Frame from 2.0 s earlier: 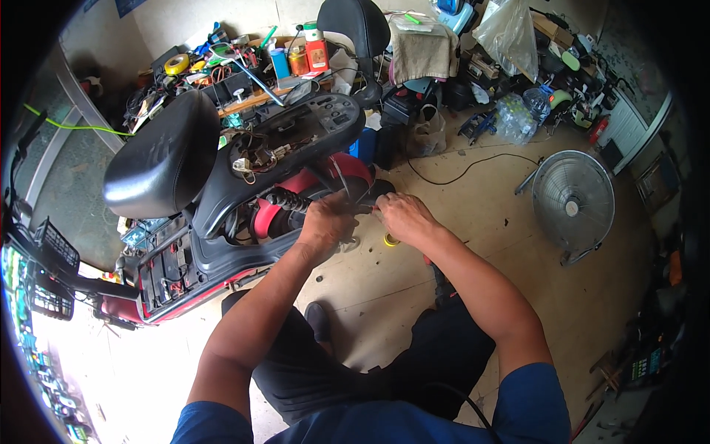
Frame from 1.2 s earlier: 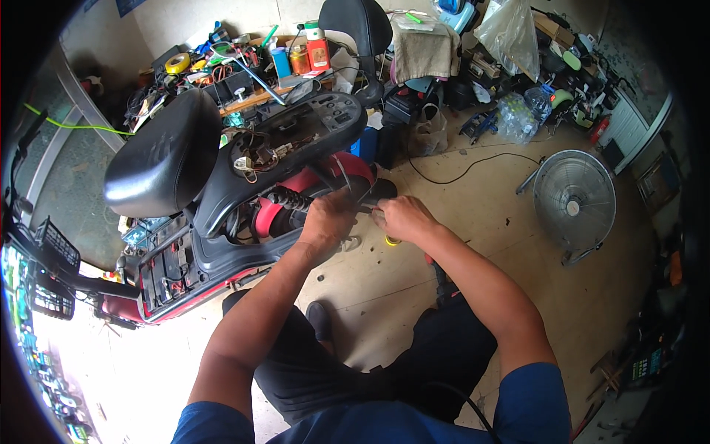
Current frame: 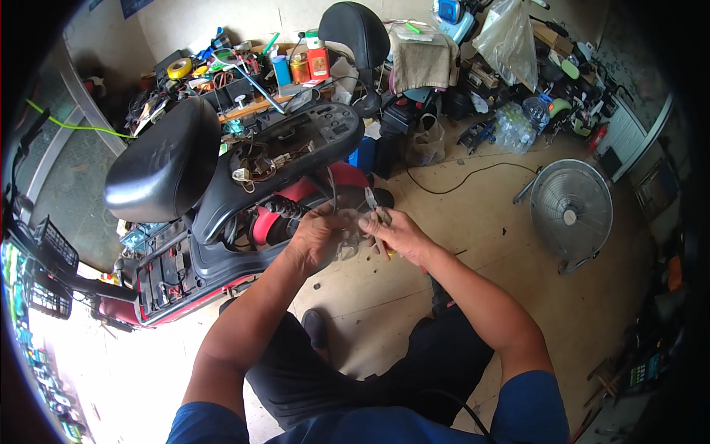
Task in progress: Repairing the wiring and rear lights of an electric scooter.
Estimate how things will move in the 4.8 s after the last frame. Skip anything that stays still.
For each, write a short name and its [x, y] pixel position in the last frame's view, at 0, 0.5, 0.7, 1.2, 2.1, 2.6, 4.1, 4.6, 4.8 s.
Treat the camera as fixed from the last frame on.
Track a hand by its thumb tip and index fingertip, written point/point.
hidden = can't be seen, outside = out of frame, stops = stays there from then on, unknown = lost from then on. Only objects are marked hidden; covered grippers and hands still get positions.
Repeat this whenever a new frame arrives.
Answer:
red-handled cutting pliers: [376, 216] [383, 213] [374, 210] [423, 193] [417, 201] [409, 197] [362, 211] [425, 198] [403, 196]
red scooter wire: [332, 182] hidden hidden hidden hidden hidden [326, 196] [341, 191] [341, 191]
black scooter wire: [351, 216] hidden hidden hidden hidden hidden [335, 209] stops
left hand: [346, 222]/[350, 201] [373, 241]/[372, 234] [354, 227]/[361, 228] [188, 356]/[184, 344] [306, 231]/[305, 216] [330, 191]/[332, 193] [341, 165]/[348, 166] [379, 238]/[386, 237] [367, 254]/[372, 252]
right hand: [362, 222]/[367, 225] [375, 239]/[375, 225] [364, 239]/[364, 223] [406, 200]/[407, 198] [399, 202]/[402, 210] [390, 202]/[390, 204] [383, 221]/[391, 223] [404, 203]/[406, 208] [388, 206]/[389, 210]

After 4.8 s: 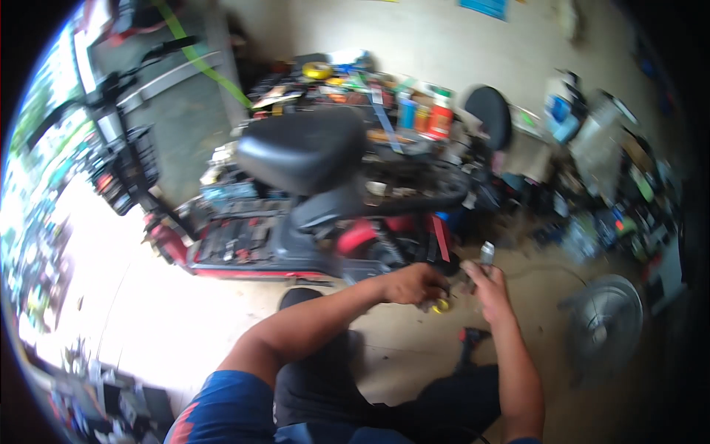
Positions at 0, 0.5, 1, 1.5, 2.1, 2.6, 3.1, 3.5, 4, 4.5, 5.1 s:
red-handled cutting pliers: [486, 262] [475, 291] [474, 296] [495, 278] [472, 247] [464, 243] [463, 244] [464, 243] [460, 246] [471, 245] [483, 237]
red scooter wire: [440, 239] [440, 239] [440, 239] [441, 240] [458, 226] [459, 225] [459, 229] [458, 229] [455, 226] [453, 220] [452, 228]
left hand: [442, 295]/[445, 296] [95, 323]/[99, 336] [311, 255]/[313, 242] [438, 248]/[445, 245] [455, 231]/[454, 237] [456, 232]/[456, 236] [455, 237]/[454, 240] [461, 244]/[454, 240] [460, 240]/[449, 238] [460, 230]/[456, 232] [454, 239]/[454, 236]
right hand: [472, 265]/[470, 270] [471, 274]/[475, 279] [474, 277]/[470, 282] [484, 285]/[480, 281] [472, 256]/[475, 240] [467, 252]/[470, 239] [464, 248]/[469, 245] [464, 249]/[469, 246] [457, 245]/[462, 246] [460, 241]/[455, 251] [462, 243]/[464, 238]

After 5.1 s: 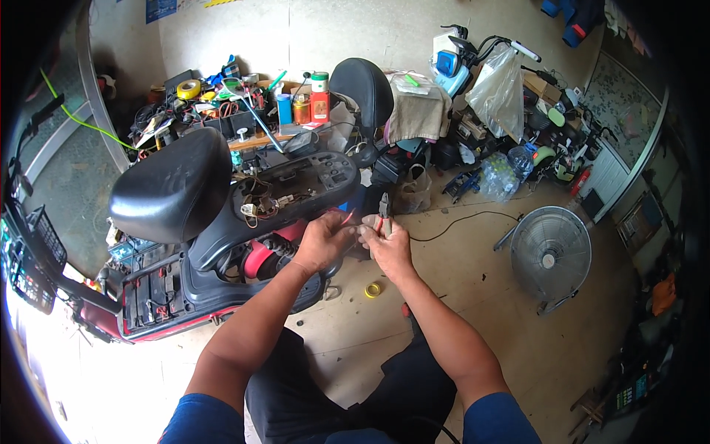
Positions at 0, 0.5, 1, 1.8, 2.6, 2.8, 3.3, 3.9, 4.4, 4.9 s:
red-handled cutting pliers: [383, 218] [370, 226] [358, 230] [359, 231] [360, 231] [359, 232] [394, 227] [377, 220] [366, 255] [416, 292]
red scooter wire: [346, 219] [342, 216] [342, 218] [342, 221] [345, 219] [347, 219] [352, 216] [342, 223] [325, 211] [328, 222]
left hand: [351, 230]/[351, 227] [342, 218]/[341, 228] [343, 219]/[344, 228] [344, 224]/[348, 226] [360, 231]/[351, 228] [360, 230]/[348, 225] [351, 222]/[351, 223] [341, 231]/[345, 224] [325, 219]/[322, 215] [301, 242]/[297, 226]
right hand: [362, 232]/[362, 225] [369, 229]/[371, 227] [362, 233]/[366, 229] [361, 231]/[368, 231] [358, 238]/[365, 234] [358, 236]/[363, 231] [384, 226]/[378, 231] [352, 227]/[360, 222] [354, 263]/[357, 261] [406, 291]/[412, 300]

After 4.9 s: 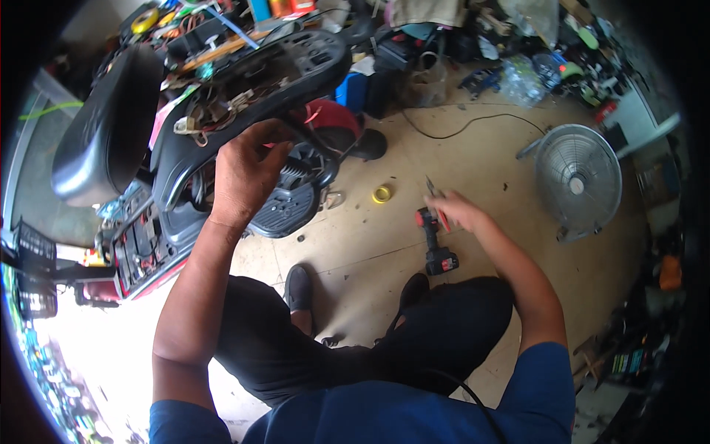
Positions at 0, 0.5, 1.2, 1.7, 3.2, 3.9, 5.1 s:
red-handled cutting pliers: [437, 201] [390, 238] [393, 236] [395, 238] [370, 189] [118, 124] hidden
left hand: [282, 147]/[277, 127] [279, 179]/[279, 157] [281, 205]/[286, 184] [285, 213]/[289, 193] [218, 274]/[215, 243] [160, 267]/[166, 244] [222, 147]/[224, 145]
right hand: [425, 200]/[432, 209] [408, 246]/[420, 227] [399, 236]/[405, 232] [393, 248]/[394, 236] [357, 185]/[353, 179] [69, 80]/[81, 104] outside

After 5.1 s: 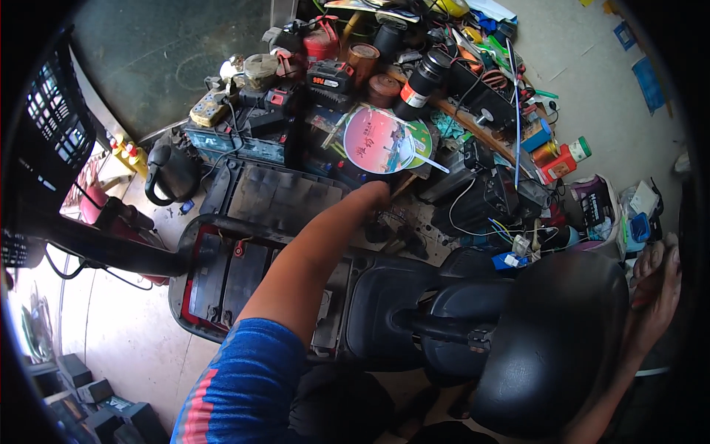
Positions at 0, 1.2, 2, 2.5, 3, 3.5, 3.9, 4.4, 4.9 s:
red-handled cutting pliers: hidden [669, 283] [668, 286] [662, 291] [662, 288] [657, 291] [656, 292] [655, 299] [652, 303]
tangled bundle of spare wires: [383, 225] [383, 225] [383, 225] [383, 228] [374, 220] [376, 221] [369, 230] [372, 238] [370, 239]
left hand: [383, 207]/[382, 203] [402, 205]/[408, 200] [389, 225]/[390, 218] [384, 225]/[385, 208] [367, 220]/[369, 205] [363, 225]/[365, 214] [363, 244]/[368, 239] [368, 238]/[369, 231] [373, 226]/[374, 216]
right hand: [673, 261]/[664, 233] [663, 268]/[655, 256] [663, 265]/[658, 256] [659, 272]/[656, 265] [661, 271]/[658, 261] [663, 273]/[658, 260] [659, 271]/[657, 262] [662, 279]/[660, 269] unknown

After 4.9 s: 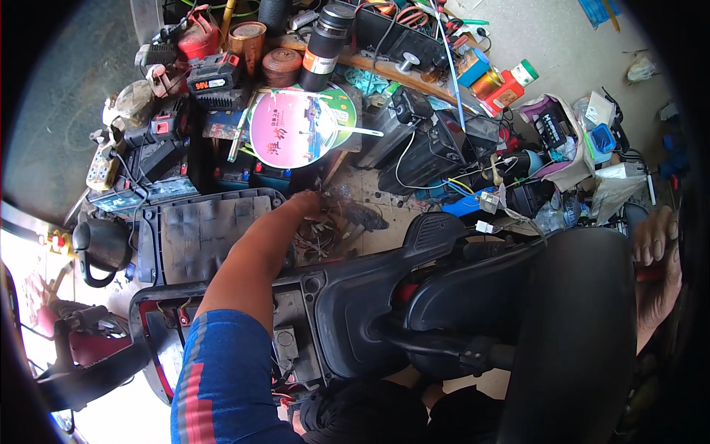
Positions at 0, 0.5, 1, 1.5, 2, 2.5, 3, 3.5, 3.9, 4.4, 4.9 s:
tangled bundle of spare wires: [317, 230] [313, 232] [327, 226] [313, 233] [314, 214] [317, 218] [321, 216] [327, 216] [326, 215] stops
left hand: [317, 213]/[315, 202] [299, 229]/[308, 219] [319, 214]/[333, 206] [320, 191]/[314, 189] [319, 245]/[330, 239] [327, 198]/[326, 192] [330, 185]/[331, 186] [331, 199]/[337, 192] [328, 206]/[344, 189] [327, 205]/[328, 197] [315, 176]/[314, 168]

